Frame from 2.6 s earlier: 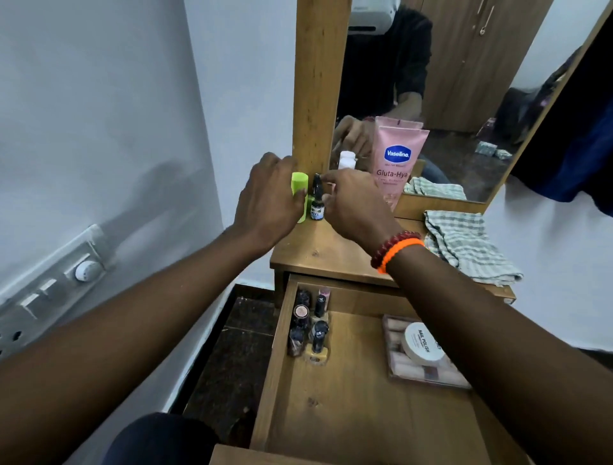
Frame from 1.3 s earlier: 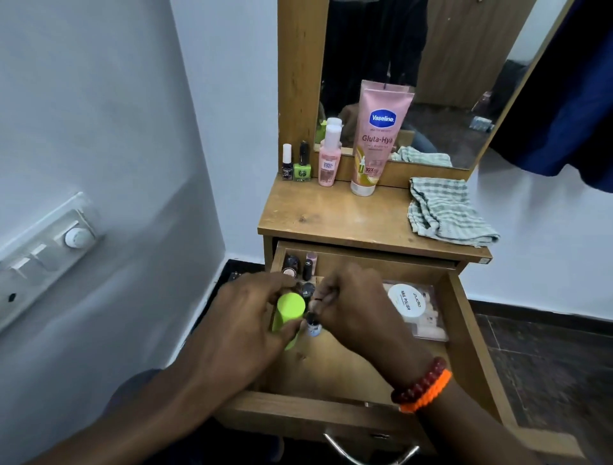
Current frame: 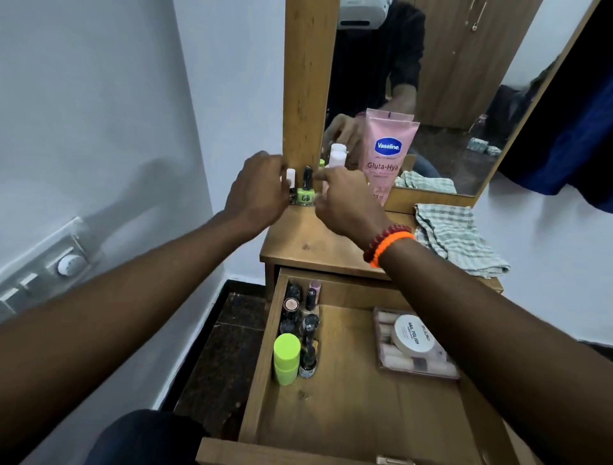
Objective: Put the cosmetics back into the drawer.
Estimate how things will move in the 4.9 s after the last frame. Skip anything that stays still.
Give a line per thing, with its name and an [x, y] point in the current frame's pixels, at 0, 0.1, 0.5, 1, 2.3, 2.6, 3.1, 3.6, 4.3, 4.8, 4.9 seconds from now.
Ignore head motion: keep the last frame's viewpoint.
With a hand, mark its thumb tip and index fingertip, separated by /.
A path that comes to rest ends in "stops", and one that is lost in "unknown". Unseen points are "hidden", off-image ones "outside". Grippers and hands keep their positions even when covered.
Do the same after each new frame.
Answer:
nail polish with white cap: [291, 186] [291, 186] [292, 187] [291, 206] [279, 391] stops
green nail polish with black cap: [306, 189] [306, 189] [304, 191] [323, 236] [302, 387] [302, 392] [305, 384] stops
small pink bottle with white cap: [337, 161] [337, 161] [337, 161] [337, 161] [337, 161] [337, 161] [334, 173] [340, 185] [374, 321] [376, 328] [376, 330]
left hand: [287, 182]/[285, 169] [290, 173]/[288, 163] [293, 177]/[291, 173] [293, 194]/[291, 189] [285, 380]/[287, 379] [293, 383]/[292, 380] [341, 201]/[327, 194] [347, 208]/[338, 209] [378, 337]/[369, 316] [371, 330]/[363, 323] [367, 313]/[361, 306]
right hand: [323, 192]/[318, 180] [316, 178]/[312, 171] [305, 169]/[312, 171] [331, 212]/[335, 213] [298, 379]/[309, 371] [293, 387]/[309, 365] [339, 145]/[338, 147] [342, 152]/[343, 145] [355, 307]/[379, 311] [368, 298]/[378, 305] [371, 290]/[379, 297]

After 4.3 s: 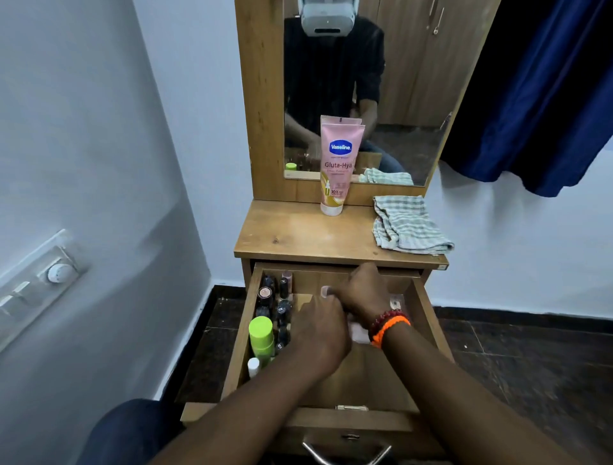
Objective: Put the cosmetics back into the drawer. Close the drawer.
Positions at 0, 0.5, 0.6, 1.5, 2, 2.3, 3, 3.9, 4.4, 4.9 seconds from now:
small pink bottle with white cap: [327, 294] [328, 300] [328, 301] [330, 311] [330, 311] [330, 311] [330, 311] [330, 311] hidden hidden
pink Vaseline tube: [338, 167] [338, 167] [338, 167] [350, 162] [361, 329] [362, 377] [358, 386] [345, 330] hidden hidden
wooden drawer with metal handle: [337, 355] [337, 355] [337, 355] [337, 355] [337, 355] [337, 355] [337, 355] [342, 325] [339, 291] [337, 286]
left hand: [341, 315]/[335, 298] [336, 310]/[331, 305] [330, 294]/[326, 289] [346, 195]/[333, 186] [338, 335]/[325, 329] [344, 375]/[326, 361] [330, 379]/[334, 361] [298, 351]/[303, 349] [302, 282]/[309, 281] [300, 272]/[307, 252]
right hand: [323, 292]/[344, 294] [335, 283]/[344, 289] [335, 275]/[343, 281] [367, 118]/[359, 119] [419, 316]/[411, 306] [401, 354]/[405, 331] [386, 379]/[385, 370] [380, 352]/[372, 351] [365, 297]/[368, 300] [372, 272]/[362, 261]

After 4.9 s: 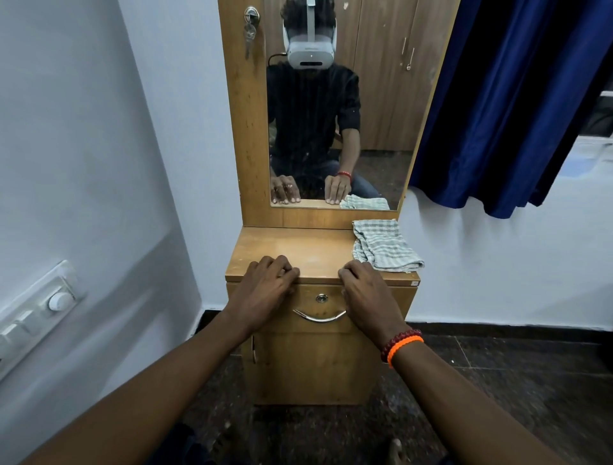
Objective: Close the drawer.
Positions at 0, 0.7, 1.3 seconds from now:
left hand: [286, 293]/[293, 274] [276, 300]/[288, 277] [310, 276]/[296, 265]
right hand: [352, 290]/[342, 280] [351, 290]/[343, 280] [336, 283]/[341, 258]

